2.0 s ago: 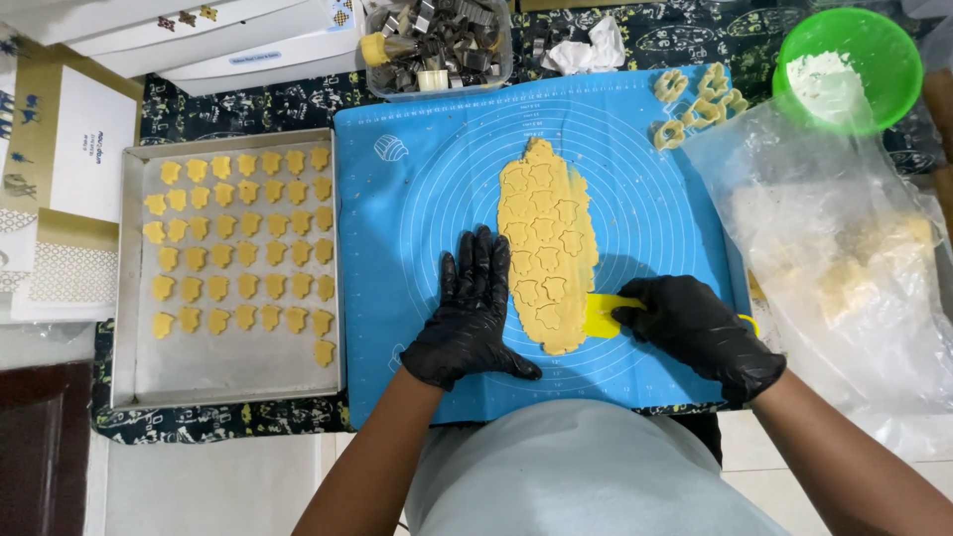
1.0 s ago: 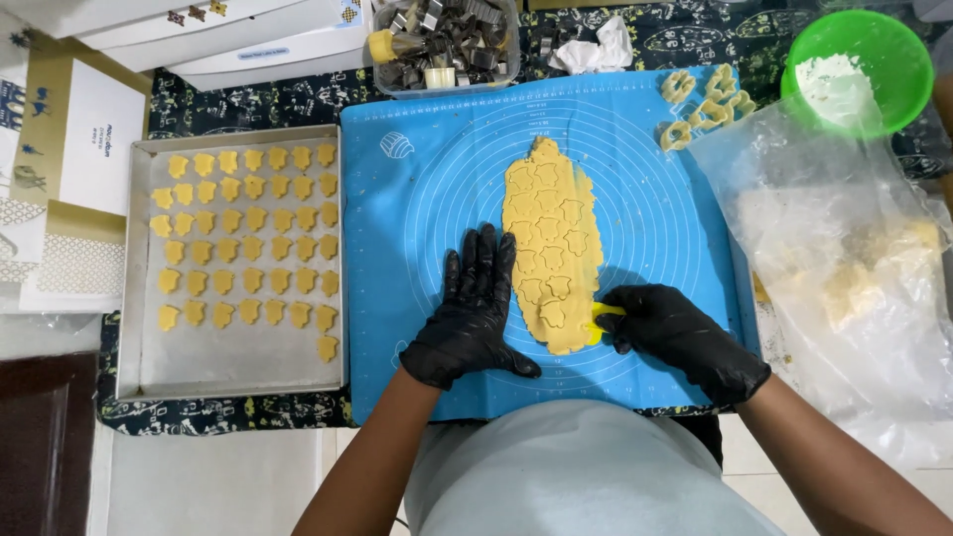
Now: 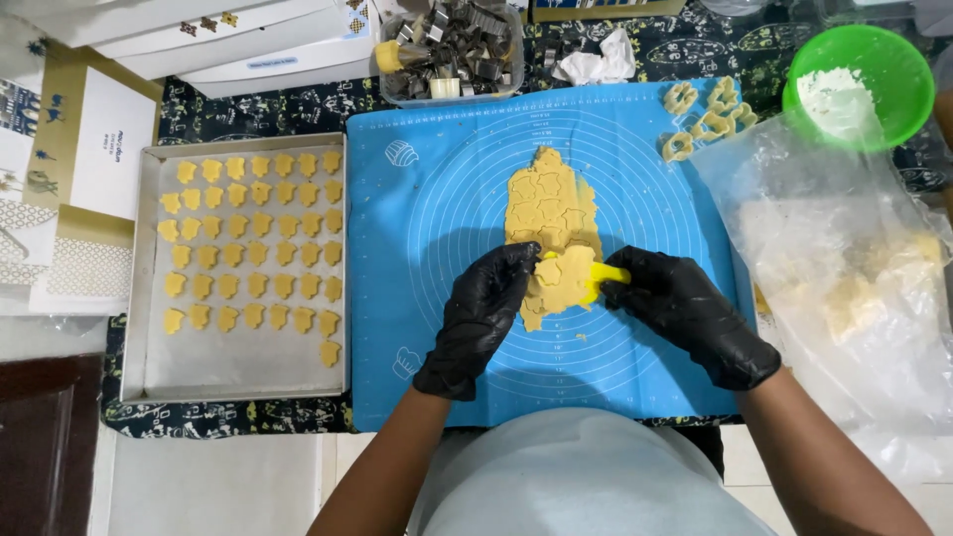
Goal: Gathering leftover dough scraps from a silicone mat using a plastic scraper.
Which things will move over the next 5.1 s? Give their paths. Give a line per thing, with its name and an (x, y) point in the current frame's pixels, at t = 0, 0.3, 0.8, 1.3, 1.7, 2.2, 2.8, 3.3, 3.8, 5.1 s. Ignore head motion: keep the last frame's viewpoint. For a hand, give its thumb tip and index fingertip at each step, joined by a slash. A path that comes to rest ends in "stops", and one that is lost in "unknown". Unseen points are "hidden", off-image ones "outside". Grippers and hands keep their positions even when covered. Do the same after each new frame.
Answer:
yellow plastic scraper: (610, 274) (610, 268) (608, 269) (610, 269) (608, 268) (604, 269) (608, 272) (592, 295) (634, 268) (640, 293)
flower-shaped dough cutout: (548, 272) (549, 265) (544, 263) (464, 256) (396, 251) (302, 354) stops
large ragged dough scrap: (570, 283) (569, 275) (568, 275) (573, 275) (573, 274) (570, 275) (572, 278) (558, 297) (538, 345) (542, 353)
left hand: (533, 265)/(537, 244) (535, 262)/(531, 240) (545, 262)/(534, 235) (538, 255)/(524, 230) (397, 262)/(368, 225) (303, 350)/(286, 321) (296, 344)/(286, 326) (333, 304)/(315, 271) (531, 331)/(526, 287) (486, 279)/(486, 239)
right hand: (596, 297)/(594, 266) (599, 284)/(600, 254) (595, 284)/(598, 255) (593, 279)/(595, 254) (595, 286)/(597, 259) (605, 287)/(603, 261) (604, 290)/(604, 257) (587, 310)/(584, 284) (642, 285)/(635, 240) (652, 299)/(648, 274)

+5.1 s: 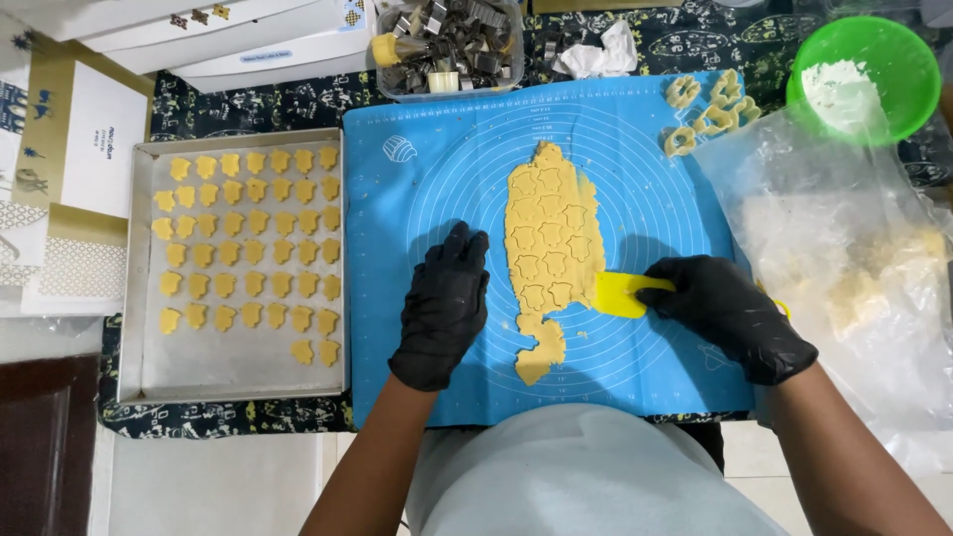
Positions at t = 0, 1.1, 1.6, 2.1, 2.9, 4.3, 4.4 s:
yellow plastic scraper: (640, 289) (605, 289) (615, 298) (618, 286) (608, 268) (656, 242) (658, 239)
flower-shaped dough cutout: hidden (566, 294) (570, 297) (568, 294) (561, 272) (580, 273) (576, 273)
left hand: (485, 276)/(485, 236) (513, 284)/(468, 234) (503, 266)/(496, 237) (545, 288)/(545, 252) (563, 264)/(548, 233) (583, 281)/(568, 242) (581, 279)/(567, 243)
right hand: (652, 295)/(648, 269) (610, 293)/(613, 276) (623, 309)/(614, 300) (627, 296)/(616, 285) (610, 287)/(609, 254) (610, 266)/(612, 250) (603, 265)/(606, 244)

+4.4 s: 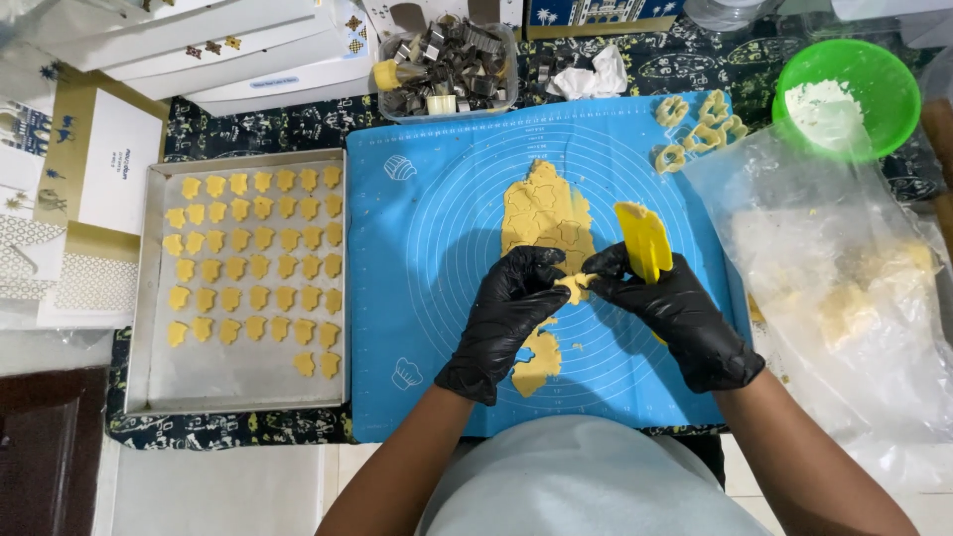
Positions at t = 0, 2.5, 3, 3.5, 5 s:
yellow plastic scraper: (649, 253) (655, 278) (655, 278) (648, 268) (578, 314)
flower-shaped dough cutout: (570, 286) (274, 364) stops
left hand: (575, 292)/(562, 257) (269, 363)/(261, 334) (295, 309)/(279, 285) (505, 314)/(501, 286) (505, 322)/(498, 268)

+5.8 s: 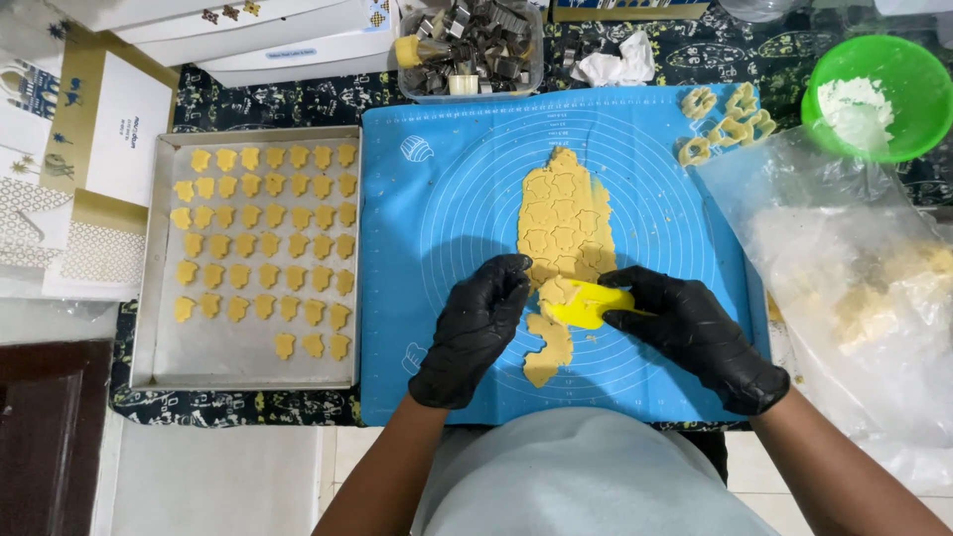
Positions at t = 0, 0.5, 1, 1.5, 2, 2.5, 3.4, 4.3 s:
yellow plastic scraper: (610, 302) (617, 291) (617, 266) (616, 265) (615, 275) (679, 263) (640, 250) (640, 257)
flower-shaped dough cutout: (554, 290) (558, 277) (317, 260) (261, 351) (254, 343) stops
left hand: (530, 282)/(529, 256) (557, 281)/(544, 250) (331, 280)/(310, 243) (255, 355)/(251, 319) (246, 344)/(235, 309) (508, 301)/(516, 262) (544, 299)/(541, 243) (542, 276)/(555, 232)
right hand: (604, 319)/(599, 275) (614, 308)/(617, 261) (637, 289)/(629, 247) (638, 286)/(630, 244) (639, 293)/(632, 251) (687, 272)/(693, 244) (643, 252)/(648, 239) (641, 261)/(639, 248)

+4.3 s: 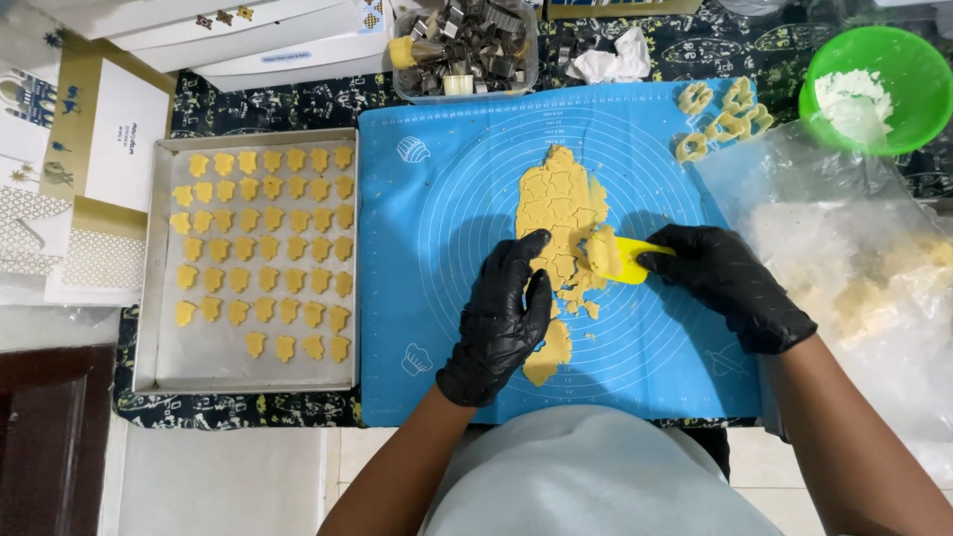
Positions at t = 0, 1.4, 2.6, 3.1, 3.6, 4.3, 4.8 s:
flower-shaped dough cutout: hidden (576, 252) (227, 344) (231, 344) (235, 340) stops
left hand: (539, 275)/(551, 231) (578, 257)/(567, 220) (228, 348)/(212, 318) (214, 345)/(198, 318) (229, 353)/(209, 319) (227, 352)/(217, 331) (229, 351)/(225, 329)
right hand: (639, 259)/(637, 245) (642, 277)/(650, 245) (649, 274)/(658, 253) (651, 272)/(659, 246) stops

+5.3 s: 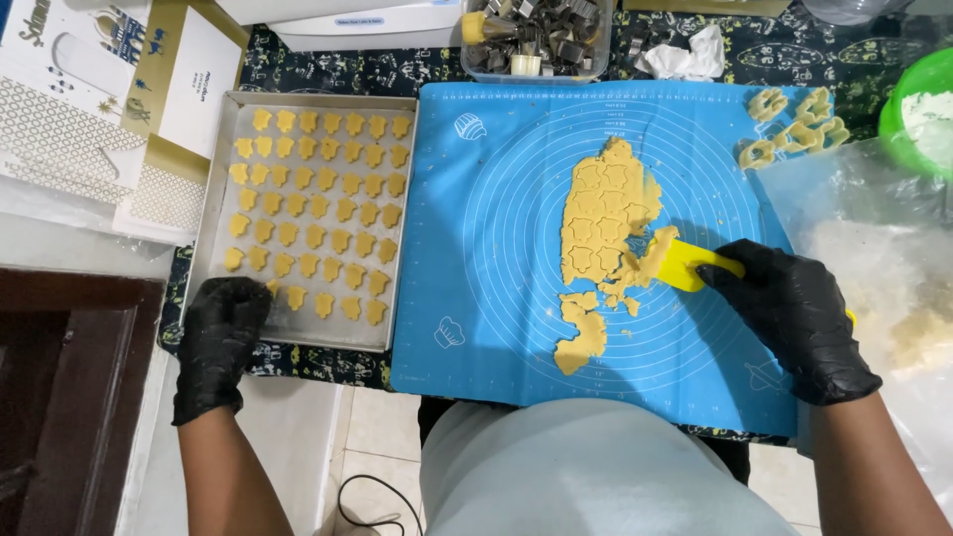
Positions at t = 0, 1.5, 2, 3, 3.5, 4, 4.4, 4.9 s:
yellow plastic scraper: (698, 264) (720, 254) (761, 203) (665, 264) (655, 258) (675, 250) (684, 249) (704, 230)
flower-shaped dough cutout: hidden hidden hidden (609, 255) (609, 255) (623, 240) (625, 234) (211, 253)
narrow dough scrap strip: (657, 252) (679, 233) (682, 205) (682, 205) (682, 205) (682, 205) (682, 205) hidden
left hand: (260, 294)/(260, 286) (266, 295)/(263, 292) (411, 244)/(412, 224) (546, 282)/(541, 208) (542, 286)/(543, 213) (594, 240)/(596, 210) (619, 243)/(604, 201) (221, 259)/(198, 249)
right hand: (705, 272)/(717, 252) (732, 267)/(739, 241) (788, 226)/(778, 195) (670, 268)/(674, 248) (651, 256)/(659, 244) (674, 257)/(685, 232) (689, 261)/(702, 228) (728, 251)/(725, 223)

